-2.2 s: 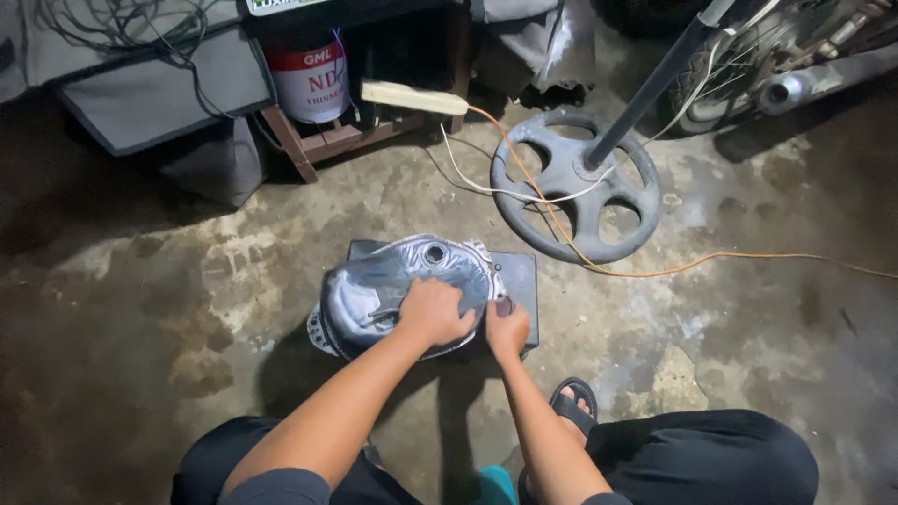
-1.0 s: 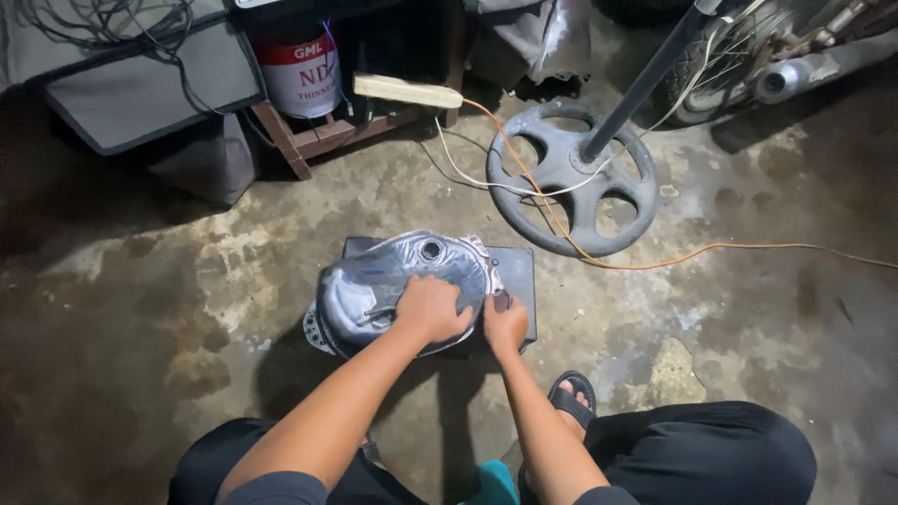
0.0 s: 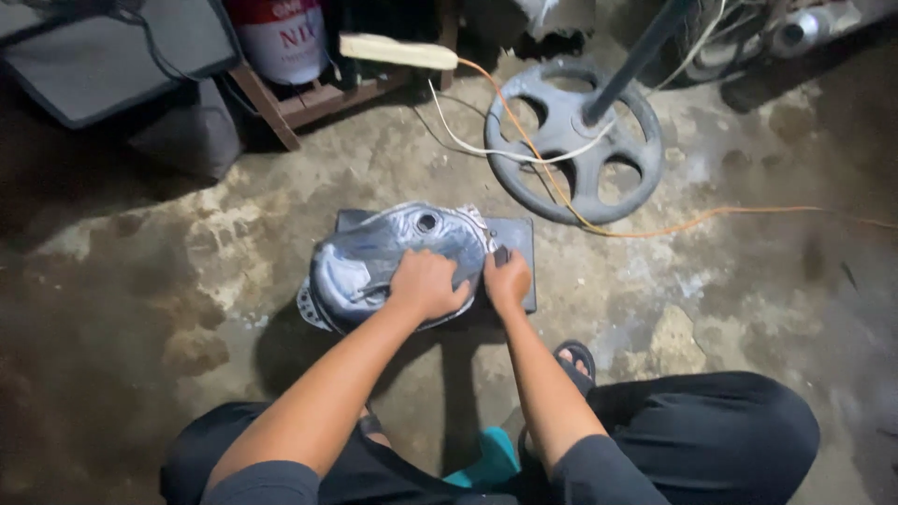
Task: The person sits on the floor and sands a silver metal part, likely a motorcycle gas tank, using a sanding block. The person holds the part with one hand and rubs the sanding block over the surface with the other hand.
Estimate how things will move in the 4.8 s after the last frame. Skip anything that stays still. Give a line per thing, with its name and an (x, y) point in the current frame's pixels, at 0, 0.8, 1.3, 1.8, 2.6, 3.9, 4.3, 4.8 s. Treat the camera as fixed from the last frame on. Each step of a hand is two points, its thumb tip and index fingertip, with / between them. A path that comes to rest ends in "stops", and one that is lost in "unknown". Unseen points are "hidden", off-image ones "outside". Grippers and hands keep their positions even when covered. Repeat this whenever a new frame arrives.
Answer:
folded brown sandpaper block: (501, 258) (506, 308) (501, 307) (483, 314) (474, 330) (495, 262) (494, 258) (489, 281)
right hand: (492, 255)/(502, 261) (492, 298)/(504, 306) (493, 285)/(498, 295) (476, 299)/(485, 307) (458, 318)/(468, 320) (484, 254)/(493, 260) (487, 252)/(494, 259) (479, 271)/(488, 279)

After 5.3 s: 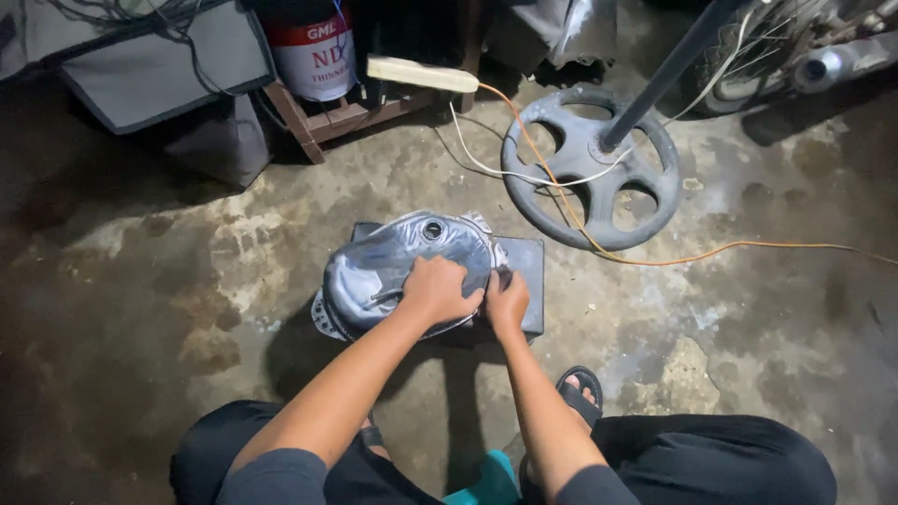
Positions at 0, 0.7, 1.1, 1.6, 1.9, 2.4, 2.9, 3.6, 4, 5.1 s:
folded brown sandpaper block: (502, 279) (501, 281) (504, 275) (504, 270) (503, 276) (499, 292) (490, 311) (508, 296) (488, 311) (490, 307)
right hand: (494, 273)/(503, 280) (494, 273)/(506, 277) (497, 268)/(509, 271) (497, 264)/(513, 264) (494, 269)/(507, 274) (489, 280)/(502, 284) (482, 298)/(494, 306) (507, 284)/(522, 286) (484, 303)/(491, 310) (485, 300)/(489, 309)

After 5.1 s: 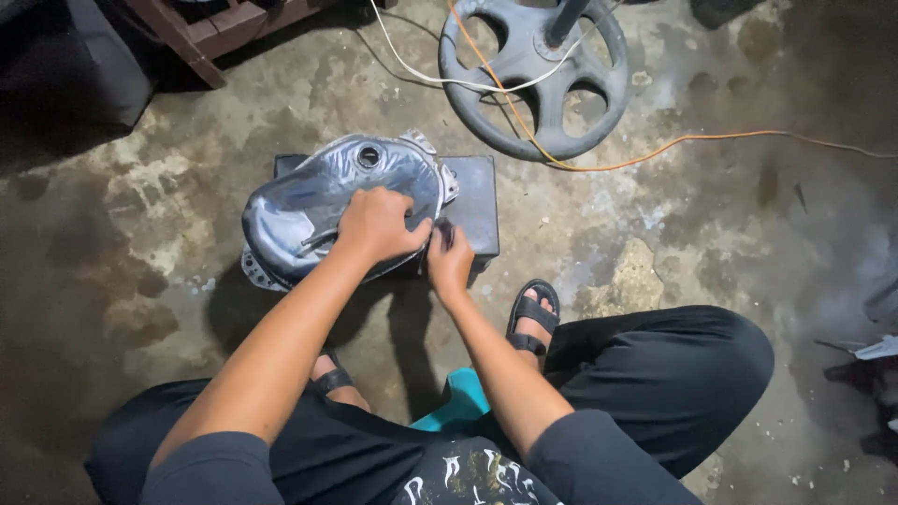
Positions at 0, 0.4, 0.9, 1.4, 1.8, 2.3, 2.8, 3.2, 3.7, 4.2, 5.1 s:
silver metal gas tank: (344, 210) (343, 210) (344, 211) (348, 212) (345, 216) (337, 213) (340, 220) (335, 220) (326, 220) (325, 216) (334, 219)
folded brown sandpaper block: (443, 236) (450, 220) (453, 249) (476, 241) (494, 232) (499, 192) (451, 228) (461, 217) (453, 240) (458, 223) (456, 227)
left hand: (429, 222)/(403, 223) (428, 221)/(402, 223) (429, 224)/(404, 222) (429, 235)/(401, 233) (410, 254)/(383, 248) (392, 247)/(360, 238) (395, 239)/(361, 235) (393, 239)/(361, 235) (393, 238)/(364, 234) (397, 235)/(366, 234) (407, 237)/(379, 230)
right hand: (437, 229)/(443, 238) (441, 212)/(448, 218) (446, 242)/(453, 249) (470, 222)/(483, 227) (486, 222)/(502, 222) (498, 197)/(512, 172) (447, 252)/(450, 226) (448, 249)/(453, 213) (445, 264)/(438, 233) (449, 250)/(447, 211) (450, 255)/(442, 216)

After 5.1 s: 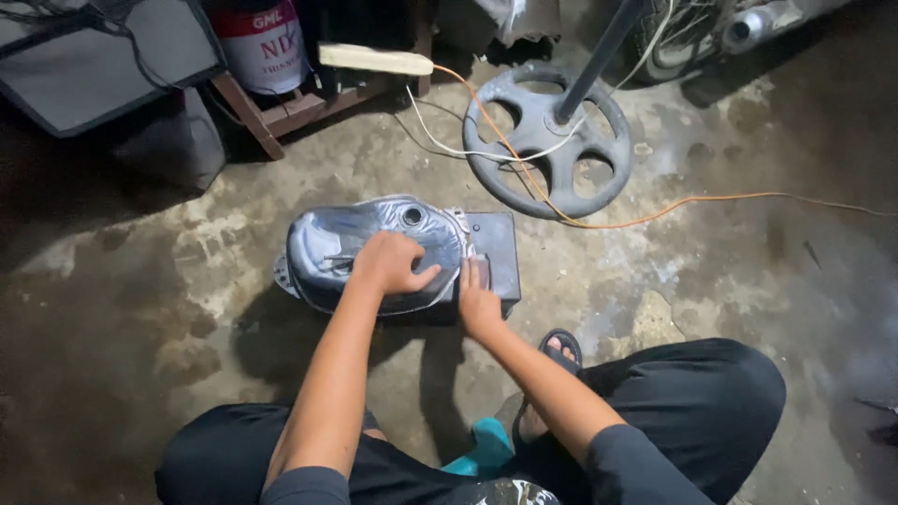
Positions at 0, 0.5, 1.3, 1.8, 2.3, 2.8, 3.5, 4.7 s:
silver metal gas tank: (375, 255) (377, 251) (380, 248) stops
folded brown sandpaper block: (477, 271) (481, 246) (476, 249) (478, 242) (481, 241) (477, 226) (481, 232) (484, 234)
left hand: (436, 271)/(411, 267) (437, 259)/(412, 259) (413, 303)/(418, 260) (421, 290)/(419, 255) (431, 279)/(423, 251) stops
right hand: (472, 296)/(465, 261) (484, 271)/(470, 241) (475, 308)/(465, 254) (476, 298)/(467, 245) (471, 301)/(468, 244) (476, 290)/(467, 228) (495, 277)/(468, 238) (464, 291)/(473, 233)

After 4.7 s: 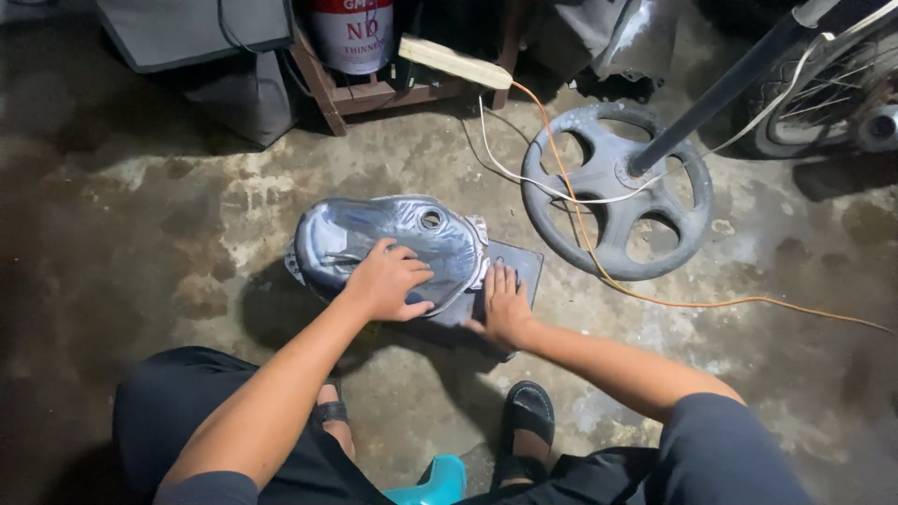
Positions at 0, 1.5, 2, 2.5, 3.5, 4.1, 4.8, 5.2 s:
folded brown sandpaper block: (502, 275) (493, 266) (489, 262) (495, 272) (498, 262) (500, 267) (497, 271) (502, 265)
right hand: (462, 327)/(491, 269) (499, 299)/(478, 270) (495, 291)/(478, 267) (487, 299)/(480, 271) (490, 287)/(484, 259) (493, 290)/(487, 263) (492, 301)/(479, 275) (497, 290)/(488, 263)

